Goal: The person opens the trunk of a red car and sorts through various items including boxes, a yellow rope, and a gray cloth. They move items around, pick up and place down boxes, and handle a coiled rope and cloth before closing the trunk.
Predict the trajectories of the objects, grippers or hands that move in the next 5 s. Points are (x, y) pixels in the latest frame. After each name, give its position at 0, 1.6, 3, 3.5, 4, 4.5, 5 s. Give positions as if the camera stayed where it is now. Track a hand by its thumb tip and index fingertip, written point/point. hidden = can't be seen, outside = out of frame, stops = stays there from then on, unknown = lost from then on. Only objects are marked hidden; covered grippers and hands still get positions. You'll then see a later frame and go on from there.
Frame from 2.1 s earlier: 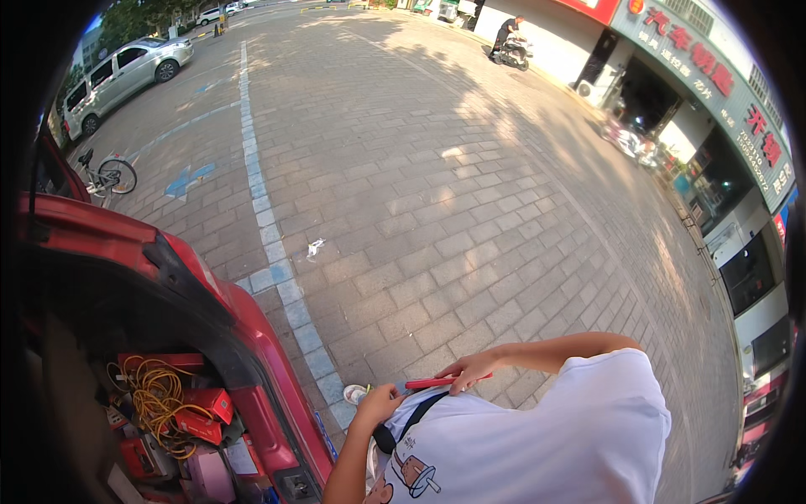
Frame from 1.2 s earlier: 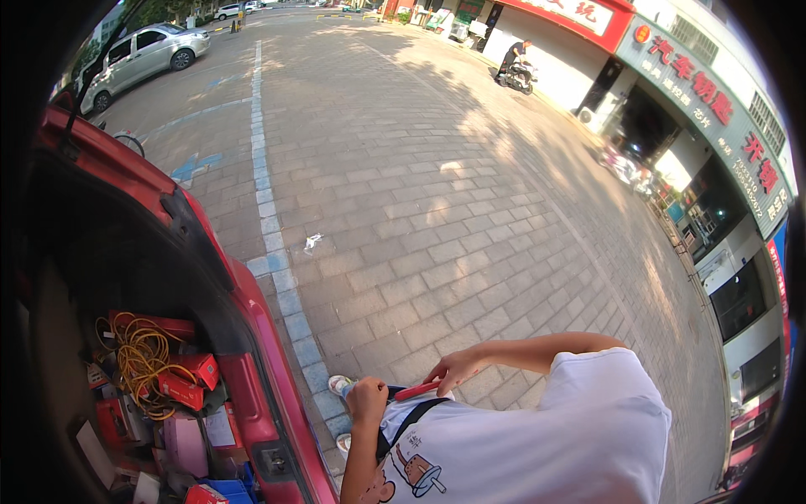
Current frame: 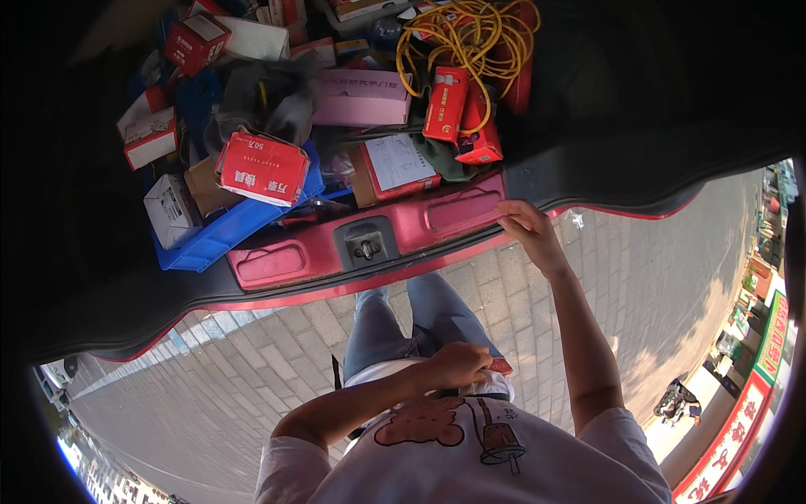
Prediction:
flat red box with gold lettering: (262, 168) (215, 198) (211, 169) stops
brown box with gold ornament: hidden outside (315, 27) (425, 161) (403, 155) (384, 169) (382, 158)
left hand: (484, 381)/(481, 369) (179, 219)/(198, 200) (226, 57)/(238, 59) (390, 201)/(382, 177) (382, 198)/(366, 141) (375, 173)/(369, 147) (376, 157)/(372, 134)
right hand: (501, 221)/(500, 206) (184, 190)/(208, 148) (398, 92)/(414, 27) (499, 197)/(485, 175) (449, 218)/(432, 164) (427, 181)/(410, 156) (427, 167)/(415, 145)

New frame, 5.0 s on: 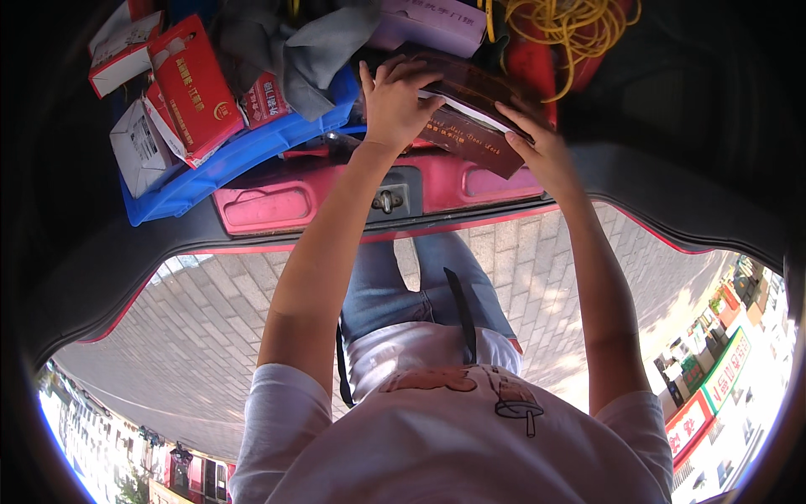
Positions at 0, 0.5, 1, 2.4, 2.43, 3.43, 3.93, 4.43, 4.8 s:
brown box with gold ornament: (463, 111) (438, 121) (453, 116) (430, 176) (428, 174) hidden hidden (371, 300) (382, 290)
pink cardboard box: (431, 24) (431, 24) (431, 24) (412, 22) (410, 22) (426, 197) (418, 191) (434, 196) (433, 209)
left hand: (437, 101)/(437, 71) (415, 153)/(371, 128) (401, 132)/(376, 131) (382, 190)/(346, 202) (382, 190)/(346, 200) (375, 220)/(383, 209) (373, 236)/(344, 218) (326, 225)/(305, 211) (337, 223)/(329, 202)
right hand: (508, 134)/(500, 103) (429, 155)/(399, 128) (425, 174)/(407, 130) (432, 72)/(422, 20) (433, 70)/(419, 21) (429, 308)/(422, 268) (457, 258)/(466, 189) (448, 192)/(449, 162) (450, 201)/(447, 159)

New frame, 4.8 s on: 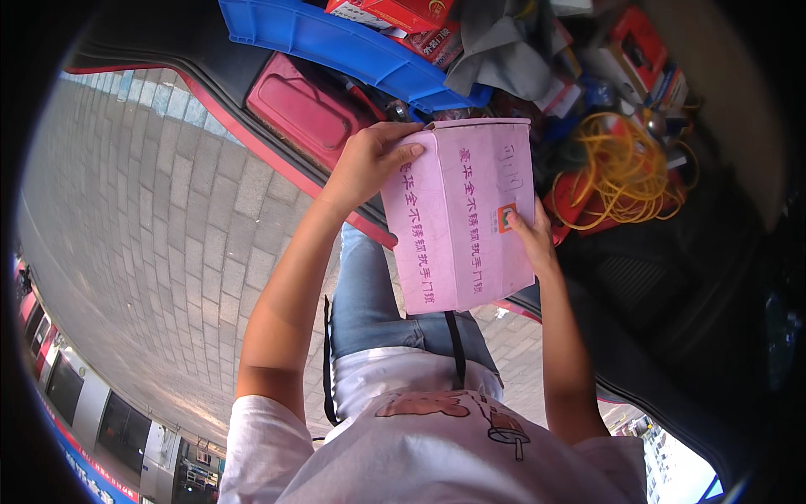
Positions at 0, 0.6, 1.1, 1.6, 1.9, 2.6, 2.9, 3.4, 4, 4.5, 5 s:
brown box with gold ornament: (403, 234) (407, 237) (408, 223) (404, 219) (401, 223) (407, 254) (430, 147) (432, 158) (560, 95) (642, 66) (642, 66)
pink cardboard box: (460, 214) (465, 208) (462, 223) (462, 220) (464, 223) (473, 212) (438, 227) (462, 236) (687, 64) (678, 36) (678, 36)
long translucent white plastic case: outside outside outside outside outside outside outside outside outside outside (651, 67)
left hand: (423, 147)/(420, 128) (409, 226)/(397, 201) (441, 319)/(436, 299) (435, 316)/(430, 302) (428, 311)/(425, 293) (438, 137)/(434, 123) (380, 208)/(409, 205) (411, 217)/(426, 219) (684, 18)/(679, 41) outside unknown
right hand: (510, 213)/(514, 185) (515, 202)/(514, 185) (505, 219)/(504, 202) (510, 219)/(509, 198) (510, 221)/(509, 199) (504, 224)/(514, 198) (506, 227)/(494, 207) (531, 238)/(509, 224) (723, 96)/(701, 86) (681, 14)/(686, 15) (686, 101)/(686, 107)

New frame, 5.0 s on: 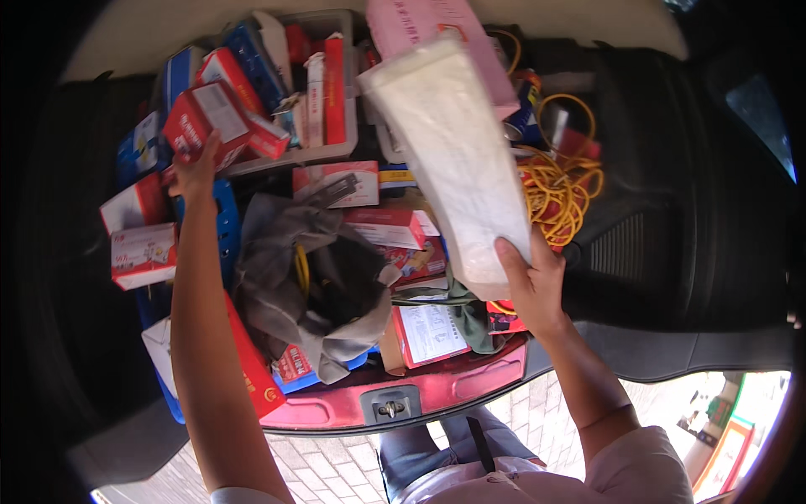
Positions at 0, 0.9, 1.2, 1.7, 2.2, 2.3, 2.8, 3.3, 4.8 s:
long translucent white plastic case: (453, 164) (493, 76) (493, 76) (493, 76) (493, 76) (493, 76) (493, 76) (493, 76) hidden
small dark red box with white label: (206, 126) (199, 123) (189, 126) (237, 110) (222, 118) stops
spray can: (523, 111) (532, 94) (534, 103) (566, 308) (446, 290) (433, 288) (417, 289) stops
coiled yellow extension cord with power strip: (554, 195) (554, 195) (554, 195) (554, 195) (554, 195) (554, 195) (573, 234) (571, 273) (731, 340)
left hand: (221, 132)/(175, 155) (215, 118)/(171, 132) (210, 119)/(171, 132) (299, 143)/(262, 129) (443, 318)/(455, 286) (431, 315)/(445, 289) (458, 357)/(463, 329) (469, 405)/(473, 383) (519, 452)/(503, 422)
right hand: (500, 235)/(509, 230) (527, 99)/(534, 109) (534, 100)/(547, 107) (558, 325)/(572, 300) (447, 327)/(476, 282) (449, 335)/(466, 290) (547, 227)/(582, 191) (575, 266)/(591, 244) unknown

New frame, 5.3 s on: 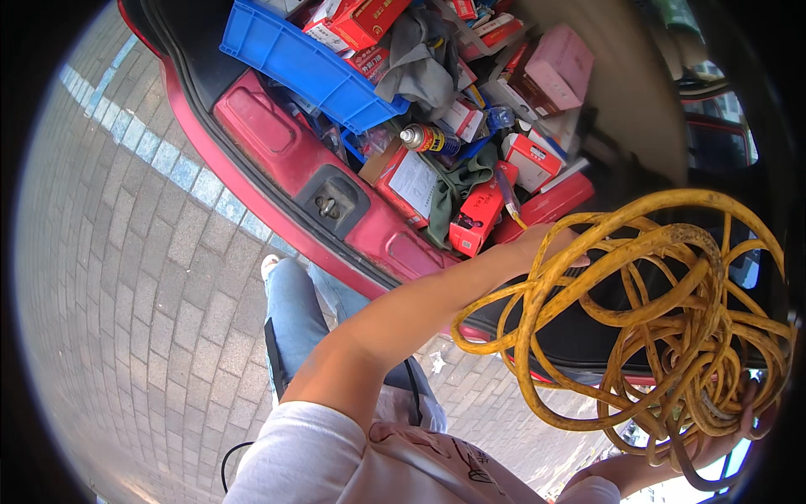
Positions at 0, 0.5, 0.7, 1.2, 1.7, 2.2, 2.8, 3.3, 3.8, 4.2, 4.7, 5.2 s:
coiled yellow extension cord with power strip: (661, 328) (591, 456) (488, 483) outside (547, 476) (598, 428) (654, 346) (670, 310) (669, 271) (677, 206) (723, 145) (653, 96)
left hand: (585, 265)/(580, 254) outside outside outside (547, 498)/(545, 496) (611, 439)/(607, 439) (657, 364)/(652, 365) (678, 328)/(672, 331) (686, 277)/(686, 278) (697, 217)/(694, 215) (730, 160)/(730, 155) (684, 190)/(678, 183)
right hand: (732, 400)/(734, 384) outside outside outside outside (607, 468)/(608, 465) (661, 377)/(661, 375) (681, 337)/(679, 335) (693, 288)/(694, 284) (705, 222)/(706, 216) (735, 155)/(734, 149) (672, 123)/(666, 112)

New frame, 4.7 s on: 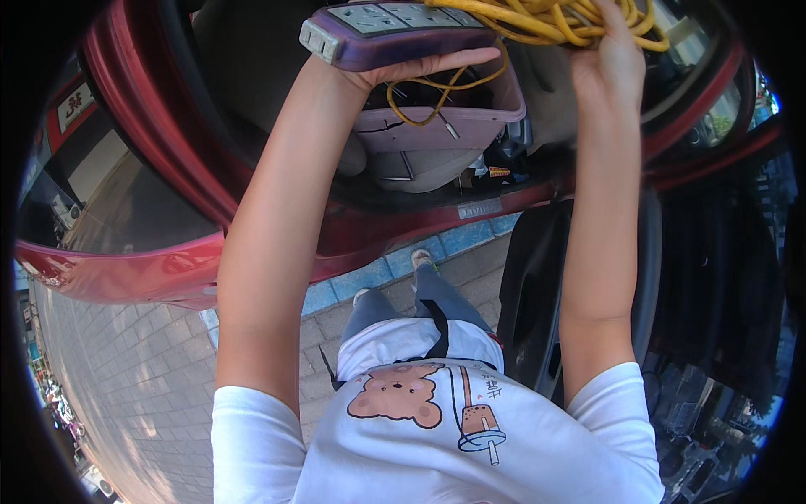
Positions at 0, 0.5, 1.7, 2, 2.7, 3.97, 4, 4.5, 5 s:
flat red box with gold lettering: (177, 53) (177, 53) (177, 53) (177, 53) (177, 53) (165, 47) (166, 46) (166, 33) (161, 27)
coiled yellow extension cord with power strip: (542, 20) (426, 64) hidden hidden hidden hidden hidden hidden hidden
left hand: outside (348, 224)/(370, 215) (113, 406)/(116, 400) (133, 424)/(138, 425) (59, 193)/(62, 187) (158, 49)/(165, 39) (158, 49)/(164, 42) (165, 38)/(170, 35) (161, 47)/(172, 40)
right hand: outside (432, 86)/(440, 77) (212, 378)/(221, 370) (153, 365)/(161, 361) (107, 266)/(110, 270) (148, 63)/(149, 61) (147, 63)/(149, 60) (173, 67)/(173, 73) (155, 56)/(158, 57)

